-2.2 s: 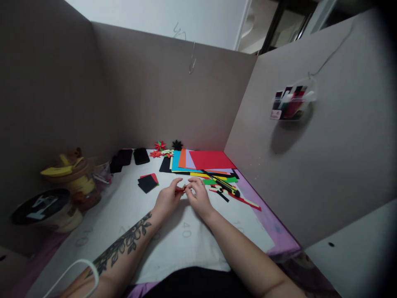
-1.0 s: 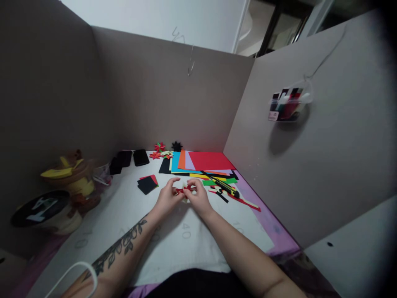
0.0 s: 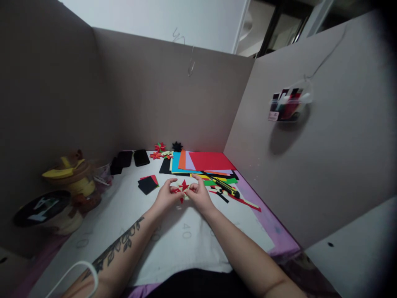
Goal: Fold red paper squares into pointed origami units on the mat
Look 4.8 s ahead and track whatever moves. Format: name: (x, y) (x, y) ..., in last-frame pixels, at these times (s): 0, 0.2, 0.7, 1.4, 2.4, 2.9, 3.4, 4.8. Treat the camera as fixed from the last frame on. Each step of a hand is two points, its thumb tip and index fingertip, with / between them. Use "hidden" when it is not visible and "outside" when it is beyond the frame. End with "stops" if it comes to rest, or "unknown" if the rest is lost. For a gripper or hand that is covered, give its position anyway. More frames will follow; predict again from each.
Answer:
left hand: (185, 193)/(178, 181) (185, 194)/(180, 182) (183, 193)/(179, 181) (184, 194)/(180, 182) (181, 196)/(181, 183) (179, 196)/(181, 182) (179, 194)/(184, 195) (180, 188)/(181, 186)
right hand: (187, 190)/(192, 176) (189, 190)/(191, 177) (187, 192)/(184, 192) (187, 191)/(186, 192) (187, 194)/(184, 194) (189, 194)/(184, 195) (189, 193)/(185, 195) (187, 191)/(186, 185)

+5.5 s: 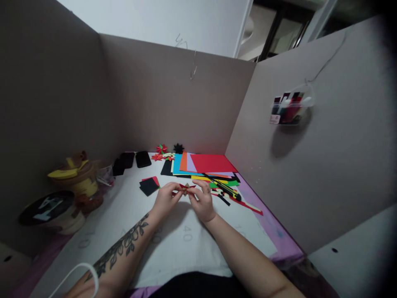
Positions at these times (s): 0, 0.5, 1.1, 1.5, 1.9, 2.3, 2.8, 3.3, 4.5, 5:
red and cream origami star: (185, 190) (185, 192) (185, 193) (186, 191) (186, 190) (186, 192) (186, 191) (186, 189) (186, 192) (186, 198)
left hand: (182, 191)/(183, 192) (183, 194)/(184, 197) (185, 196)/(184, 186) (182, 194)/(185, 193) (184, 194)/(186, 192) (187, 197)/(187, 197) (186, 189)/(184, 195) (186, 192)/(185, 190) (189, 194)/(188, 194) (188, 195)/(184, 201)
right hand: (191, 193)/(188, 191) (189, 193)/(185, 192) (191, 192)/(187, 193) (191, 192)/(189, 192) (190, 192)/(187, 191) (188, 192)/(194, 181) (195, 187)/(194, 185) (193, 189)/(192, 190) (191, 190)/(194, 188) (190, 191)/(196, 184)

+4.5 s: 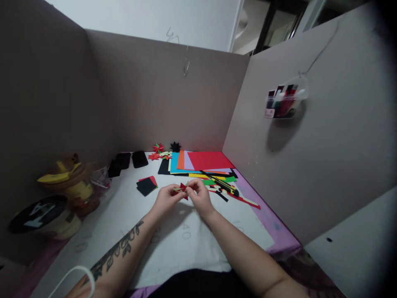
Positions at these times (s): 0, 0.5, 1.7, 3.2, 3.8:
left hand: (186, 193)/(185, 193) (186, 193)/(181, 200) (180, 188)/(181, 192) (182, 190)/(176, 183) (177, 183)/(175, 180)

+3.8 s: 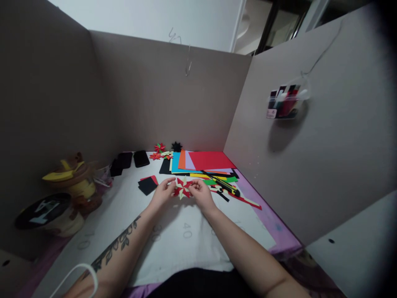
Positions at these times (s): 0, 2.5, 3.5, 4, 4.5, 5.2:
red and cream origami star: (182, 188) (174, 148) stops
black paper square: (148, 185) (148, 185) (150, 184) (164, 181) (161, 180) (165, 180)
black paper square: hidden hidden hidden (149, 183) (146, 181) (165, 187)
left hand: (178, 182)/(177, 180) (196, 214)/(189, 212) (144, 184)/(145, 185) (147, 187)/(146, 180) (142, 180)/(143, 182) (150, 185)/(147, 174)
right hand: (189, 187)/(191, 185) (180, 156)/(180, 156) (159, 192)/(160, 178) (171, 183)/(172, 177) (169, 182)/(171, 182) (173, 179)/(176, 176)

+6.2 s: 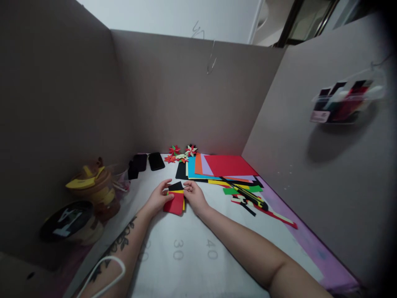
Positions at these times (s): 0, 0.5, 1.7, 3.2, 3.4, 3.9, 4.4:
stack of red, yellow and green paper squares: (175, 203) (176, 200) (172, 199) (169, 203) (165, 196) (163, 191) (163, 191)
red paper square: hidden hidden hidden (170, 196) (169, 183) (190, 197) (187, 197)
left hand: (175, 194)/(172, 180) (172, 191)/(171, 184) (173, 208)/(172, 205) (168, 192)/(169, 194) (165, 184)/(165, 186) (187, 199)/(185, 200) (184, 197)/(184, 195)
right hand: (184, 190)/(185, 186) (186, 191)/(186, 185) (187, 208)/(180, 211) (180, 210)/(174, 213) (176, 206)/(170, 206) (197, 199)/(196, 200) (196, 203)/(191, 191)

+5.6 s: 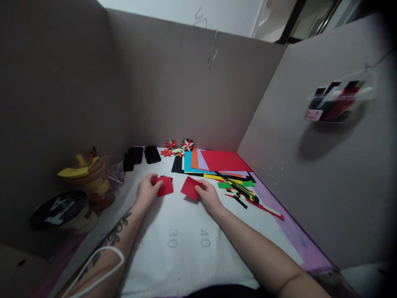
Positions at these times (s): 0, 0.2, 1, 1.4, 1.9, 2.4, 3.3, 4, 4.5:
red paper square: (191, 188) (185, 195) (181, 188) (184, 190) (182, 190) (187, 192) (187, 193) (186, 195) (185, 190)
left hand: (165, 181)/(161, 176) (175, 187)/(173, 178) (177, 187)/(172, 183) (181, 191)/(178, 183) (181, 191)/(176, 186) (184, 193)/(184, 193) (183, 194)/(183, 196) (181, 194)/(180, 196) (182, 190)/(180, 191)
right hand: (196, 186)/(195, 185) (191, 194)/(190, 186) (193, 194)/(187, 188) (193, 196)/(187, 194) (190, 194)/(190, 194) (191, 192)/(193, 193) (192, 191)/(197, 193) (191, 192)/(193, 188) (192, 191)/(193, 192)

